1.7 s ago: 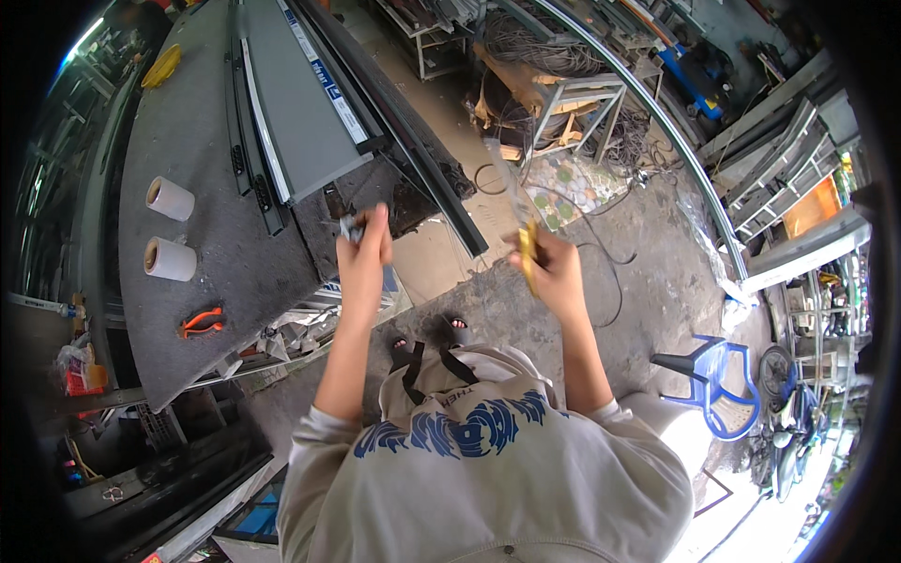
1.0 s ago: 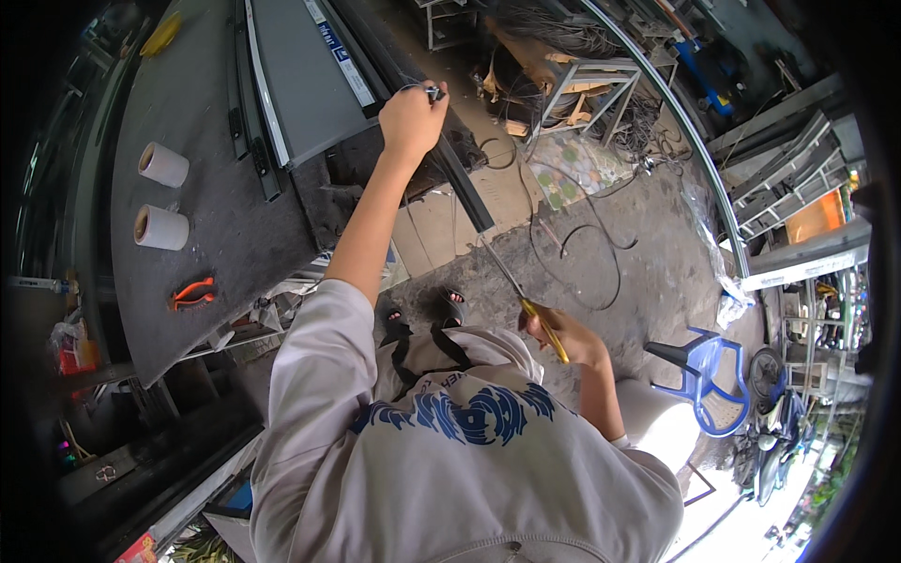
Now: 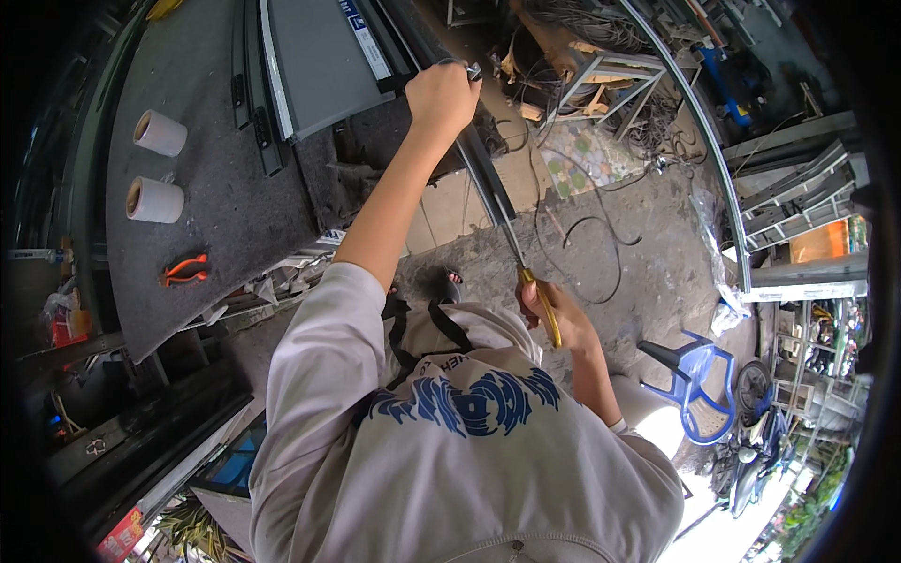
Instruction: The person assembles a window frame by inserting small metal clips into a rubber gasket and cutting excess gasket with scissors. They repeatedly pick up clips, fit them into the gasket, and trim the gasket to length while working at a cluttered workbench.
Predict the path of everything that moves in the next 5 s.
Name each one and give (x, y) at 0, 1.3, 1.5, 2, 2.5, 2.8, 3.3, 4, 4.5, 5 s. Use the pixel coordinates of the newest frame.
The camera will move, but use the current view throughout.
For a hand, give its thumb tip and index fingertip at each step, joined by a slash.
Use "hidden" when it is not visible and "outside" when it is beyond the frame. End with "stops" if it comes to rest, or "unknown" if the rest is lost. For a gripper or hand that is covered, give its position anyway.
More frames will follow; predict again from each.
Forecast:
yellow-handled scissors: (529, 279) (331, 78) (303, 46) stops
long black frame rail: (443, 99) (419, 62) (419, 62) (419, 62) (419, 62) (419, 62) (433, 70) (432, 65) (433, 70) (431, 79)
small metal clip: (473, 72) (364, 268) (368, 268) (482, 286) (471, 299) (493, 280) (500, 226) stops
left hand: (479, 76)/(464, 79) (382, 265)/(377, 284) (377, 272)/(366, 286) (457, 321)/(453, 305) (470, 279)/(465, 278) (475, 249)/(471, 244) (506, 211)/(507, 195) (485, 181)/(502, 163) (502, 154)/(508, 154) (519, 176)/(491, 178)
right hand: (520, 280)/(529, 310) (313, 113)/(347, 92) (327, 235)/(333, 207) (495, 282)/(476, 274) (479, 301)/(463, 302) (499, 287)/(485, 283) (504, 237)/(490, 237) (489, 239)/(504, 223) (493, 235)/(515, 209) (488, 229)/(516, 203)

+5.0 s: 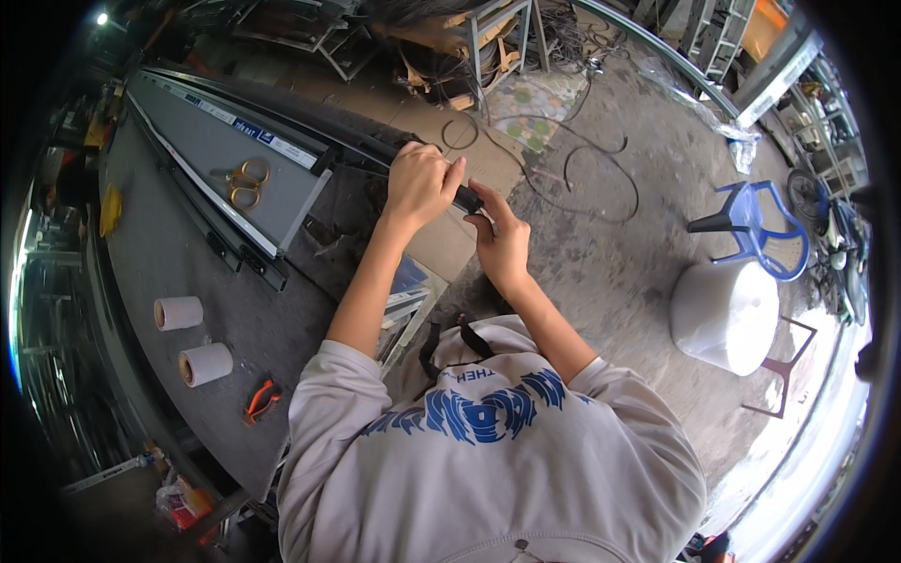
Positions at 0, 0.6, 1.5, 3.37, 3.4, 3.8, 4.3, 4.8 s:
yellow-handled scissors: (241, 182) (241, 182) (568, 256) (510, 245) (484, 252) (248, 349) (244, 365) (244, 365)
long black frame rail: (345, 141) (289, 123) (288, 111) (336, 133) stops
left hand: (463, 161)/(447, 179) (473, 151)/(455, 167) (386, 100)/(406, 142) (478, 261)/(478, 215) (489, 294)/(493, 238) (253, 340)/(263, 340) (276, 234)/(272, 241) (262, 210)/(263, 231)
right hand: (473, 220)/(478, 183) (263, 185)/(270, 167) (541, 242)/(547, 235) (509, 282)/(514, 267) (493, 294)/(495, 269) (458, 233)/(454, 213) (324, 144)/(332, 142) (324, 135)/(325, 131)

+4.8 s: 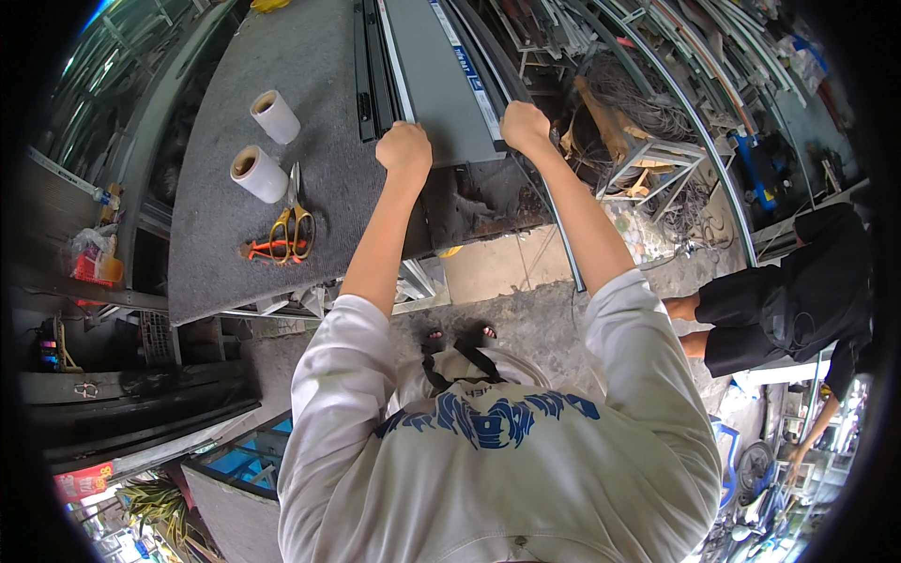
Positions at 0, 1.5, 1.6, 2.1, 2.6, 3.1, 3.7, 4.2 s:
grey framed screen panel with blue label: (436, 77) (463, 171) (461, 172) (462, 155) stops
long black frame rail: (521, 127) (521, 127) (521, 127) (542, 173) (535, 163) (532, 177) (532, 176) (546, 173)
left hand: (421, 123)/(403, 136) (432, 270)/(454, 270) (431, 271)/(448, 269) (386, 254)/(414, 262) (591, 209)/(587, 209) (589, 254)/(558, 240) (587, 253)/(558, 238) (454, 190)/(451, 174)
right hand: (511, 124)/(512, 122) (573, 339)/(560, 355) (597, 339)/(589, 349) (625, 251)/(560, 263) (590, 301)/(577, 277) (583, 293)/(566, 271) (597, 295)/(571, 271) (516, 253)/(512, 244)

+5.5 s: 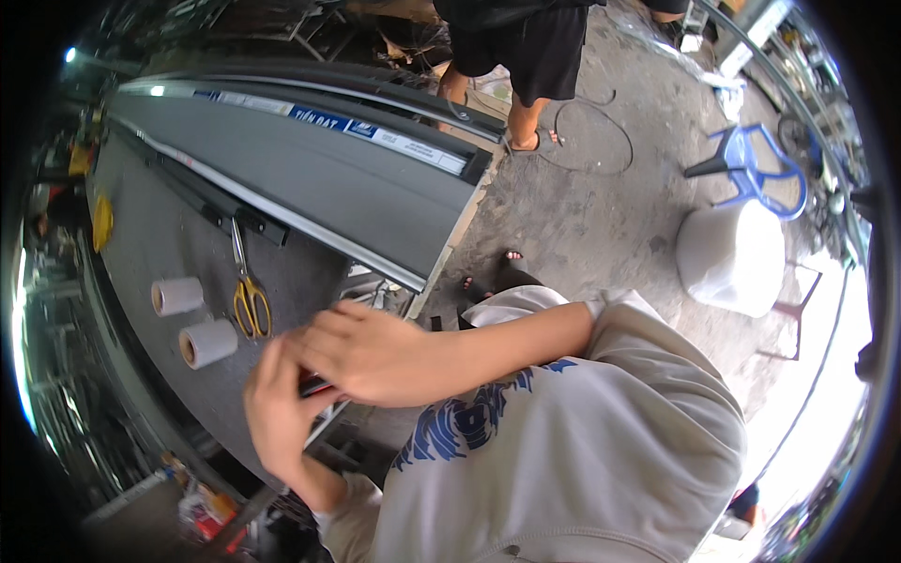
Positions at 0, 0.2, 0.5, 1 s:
orange-handled pliers: (315, 384) (455, 260) (588, 193) (568, 233)
long black frame rail: (359, 99) (359, 99) (356, 90) (412, 107)
left hand: (338, 382)/(298, 350) (447, 240)/(430, 194) (497, 104)/(474, 114) (559, 125)/(516, 153)
right hand: (336, 373)/(288, 325) (484, 283)/(473, 236) (557, 214)/(580, 194) (539, 227)/(558, 214)

